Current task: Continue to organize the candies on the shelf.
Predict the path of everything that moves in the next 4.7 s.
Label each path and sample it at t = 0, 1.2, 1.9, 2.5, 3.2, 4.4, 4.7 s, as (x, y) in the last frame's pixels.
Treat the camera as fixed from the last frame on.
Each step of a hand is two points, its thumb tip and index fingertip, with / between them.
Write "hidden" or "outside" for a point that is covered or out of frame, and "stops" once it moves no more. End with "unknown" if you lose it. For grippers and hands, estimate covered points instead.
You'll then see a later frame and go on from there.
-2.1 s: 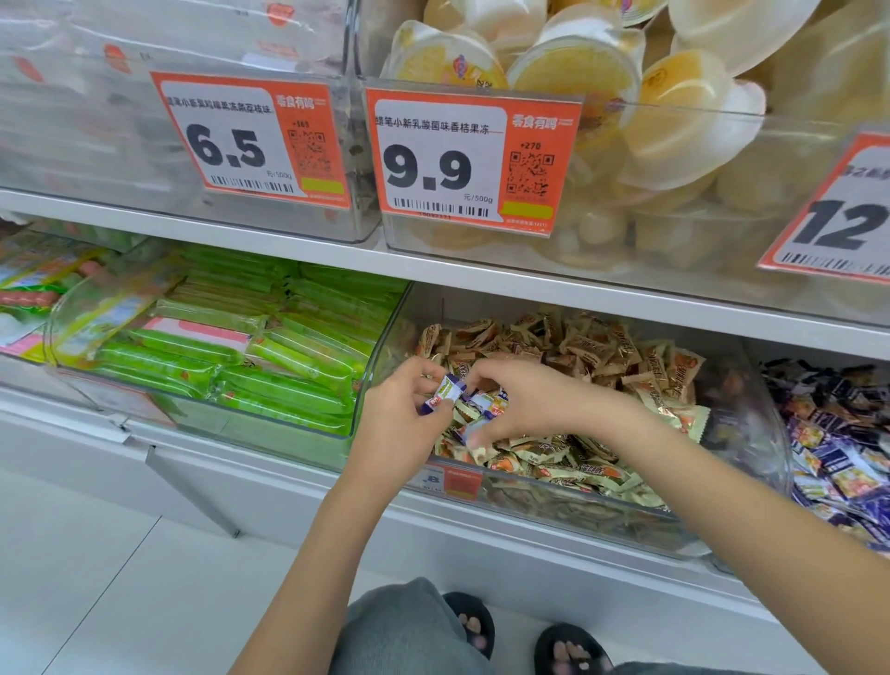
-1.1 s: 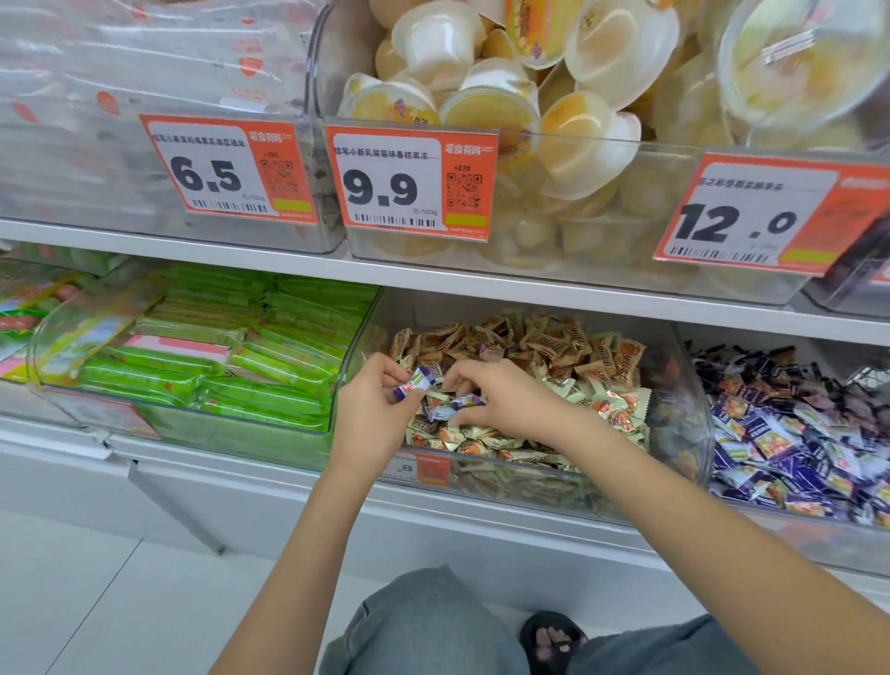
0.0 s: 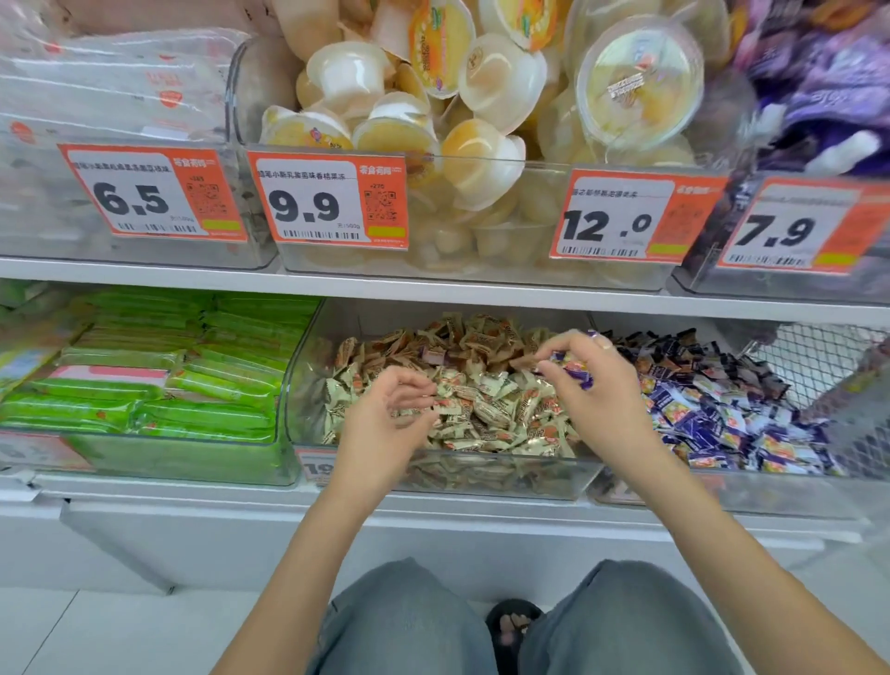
left hand: (437, 416)/(431, 390) (425, 371)/(425, 347) (418, 354)/(415, 342) (411, 386)/(392, 401) (419, 361)/(423, 357) (403, 408)/(397, 408) (419, 398)/(403, 392)
right hand: (539, 364)/(535, 364) (434, 356)/(424, 347) (426, 327)/(433, 328) (455, 332)/(442, 348) (447, 382)/(433, 383) (464, 365)/(445, 357) (444, 356)/(431, 348)

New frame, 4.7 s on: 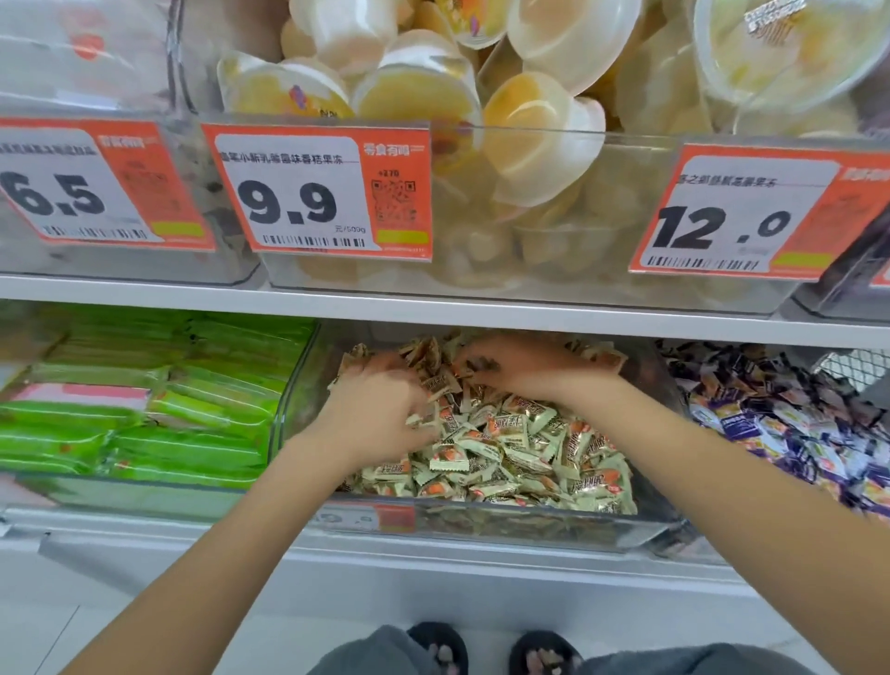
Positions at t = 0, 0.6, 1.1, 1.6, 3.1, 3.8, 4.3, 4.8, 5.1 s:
purple and white wrapped candy: hidden hidden (488, 356) (551, 371) (607, 385) hidden hidden hidden hidden
purple and white wrapped candy: hidden hidden hidden hidden hidden hidden hidden (651, 380) (730, 412)
left hand: (440, 427)/(421, 418) (417, 412)/(409, 392) (452, 361)/(425, 383) (450, 390)/(440, 370) (562, 422)/(570, 385) (505, 430)/(506, 420) (456, 428)/(460, 427) (456, 427)/(489, 418) (435, 437)/(476, 430)
right hand: (468, 374)/(453, 362) (448, 409)/(434, 367) (486, 358)/(484, 349) (535, 384)/(548, 361) (576, 368)/(573, 377) (673, 380)/(653, 366) (454, 395)/(443, 377) (642, 388)/(639, 367) (703, 402)/(702, 382)

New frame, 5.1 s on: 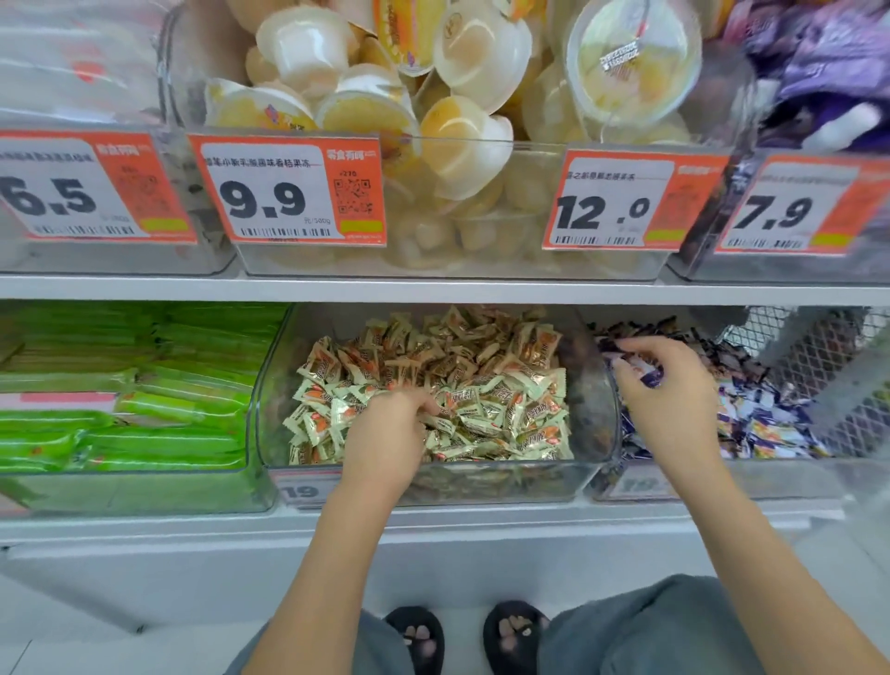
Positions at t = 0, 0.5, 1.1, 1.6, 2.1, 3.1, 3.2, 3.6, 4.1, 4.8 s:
left hand: (399, 412)/(436, 404) (380, 401)/(410, 396) (461, 385)/(474, 377) (503, 438)/(532, 404) (433, 399)/(455, 376) (457, 388)/(478, 379) (452, 402)/(469, 389) (526, 359)/(509, 352) (497, 405)/(490, 411) (461, 380)/(441, 325)
right hand: (618, 362)/(617, 346) (411, 372)/(450, 338) (550, 334)/(527, 331) (622, 336)/(611, 317) (614, 349)/(590, 324) (604, 355)/(581, 330) stops

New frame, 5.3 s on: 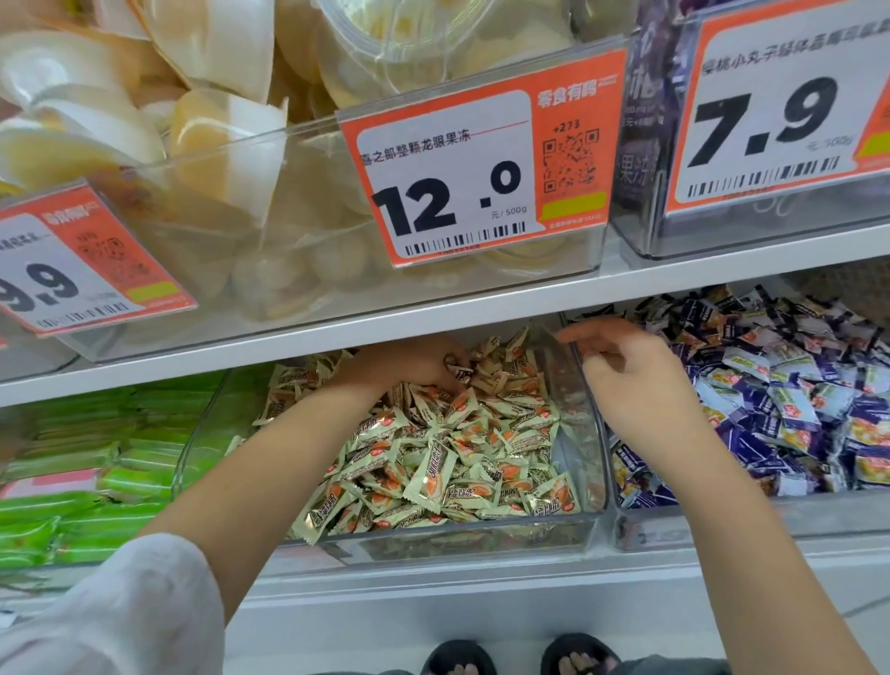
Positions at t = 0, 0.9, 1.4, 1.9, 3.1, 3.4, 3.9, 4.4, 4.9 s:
purple and white wrapped candy: hidden (446, 402) (641, 345) hidden hidden hidden hidden hidden hidden
left hand: (465, 389)/(467, 366) (474, 412)/(447, 370) (449, 455)/(448, 405) (387, 487)/(398, 451) (356, 474)/(370, 460) (365, 467)/(376, 442) (377, 486)/(385, 446) (275, 437)/(277, 424) (253, 525)/(242, 508)
right hand: (591, 356)/(552, 336) (499, 377)/(481, 338) (648, 329)/(640, 321) (419, 526)/(376, 428) (500, 436)/(447, 453) (469, 423)/(425, 402) (539, 438)/(493, 436) (327, 513)/(274, 469) (498, 442)/(426, 468)

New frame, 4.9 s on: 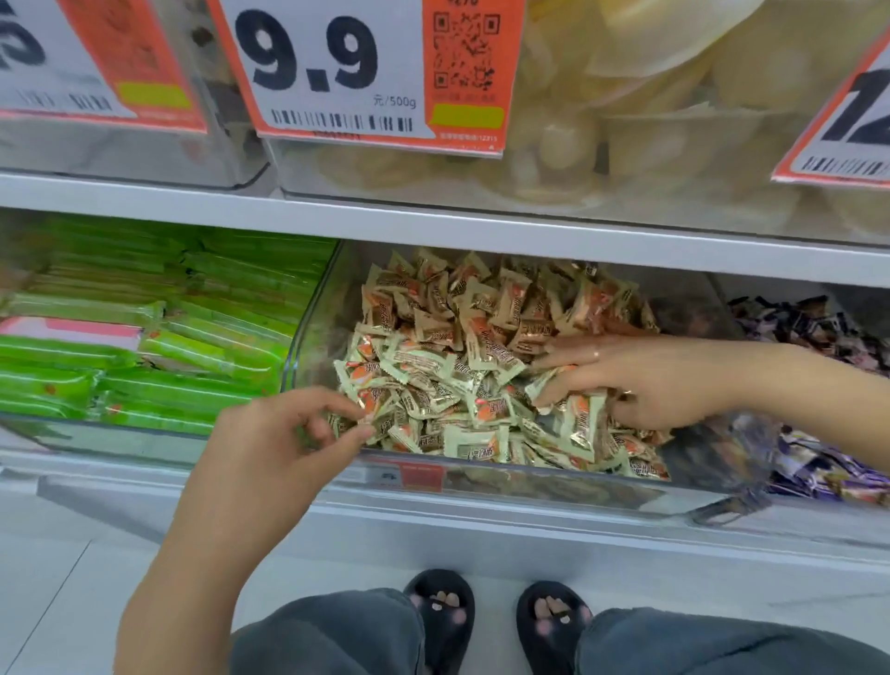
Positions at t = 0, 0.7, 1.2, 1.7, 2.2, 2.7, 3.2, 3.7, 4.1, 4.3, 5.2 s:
handful of gold wrapped candies: hidden hidden hidden hidden (372, 420) (442, 405) (547, 352) (495, 373) hidden hidden hidden
handful of gold wrapped candies: hidden hidden hidden hidden hidden hidden hidden hidden (389, 307) (399, 321) (389, 332)
left hand: (376, 430)/(371, 410) (327, 447)/(318, 435) (346, 436)/(324, 439) (344, 437)/(322, 443) (349, 434)/(324, 441) (343, 439)/(321, 439) stops
right hand: (610, 402)/(535, 411) (486, 387)/(443, 395) (428, 403)/(402, 379) (487, 373)/(436, 387) (394, 444)/(335, 406) (449, 420)/(412, 418) (524, 384)/(487, 376) (494, 360)/(454, 313) (384, 364)/(391, 271) (395, 360)/(394, 308) (389, 370)/(380, 324)

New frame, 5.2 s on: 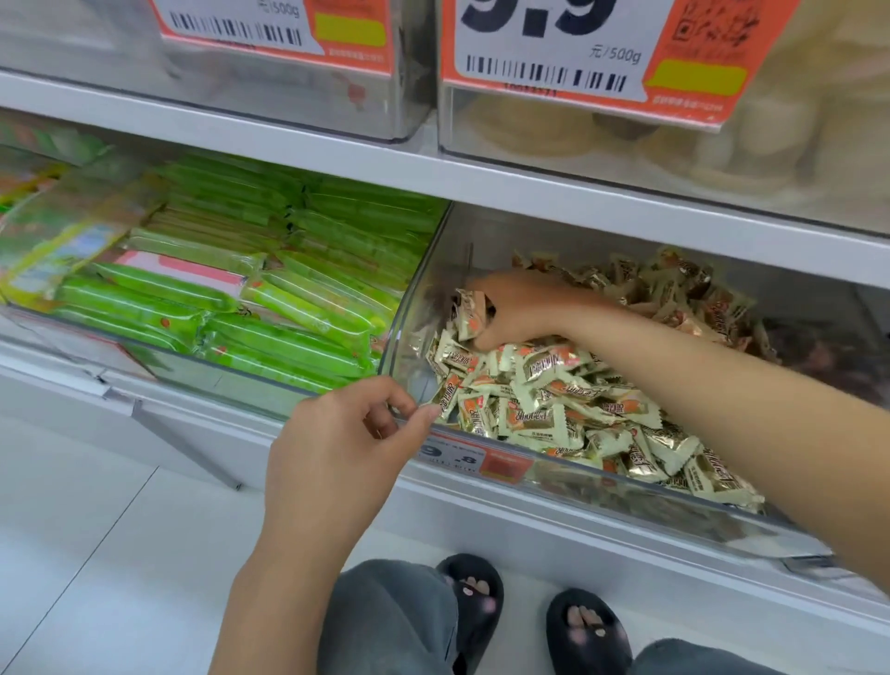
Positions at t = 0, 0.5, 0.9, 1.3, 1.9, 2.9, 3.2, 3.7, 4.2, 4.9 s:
purple and white wrapped candy: hidden (505, 356) (505, 356) (505, 356) (505, 356) (505, 356) (505, 356) (520, 353) (484, 355) (468, 359)
handful of gold wrapped candies: (471, 315) (607, 352) (578, 367) hidden hidden hidden hidden hidden hidden hidden
left hand: (438, 411)/(413, 405) (438, 411)/(419, 407) (437, 405)/(411, 428) (564, 382)/(531, 369) (548, 394)/(536, 357) (514, 386)/(504, 414) (516, 390)/(506, 414) (507, 365)/(518, 384) (482, 359)/(490, 360) (472, 352)/(453, 352)
right hand: (468, 353)/(462, 305) (583, 406)/(544, 365) (592, 396)/(548, 366) (516, 314)/(515, 336) (537, 335)/(523, 341) (536, 359)/(523, 358) (534, 327)/(551, 354) (514, 353)/(510, 348) (482, 307)/(479, 304) (457, 360)/(457, 340)

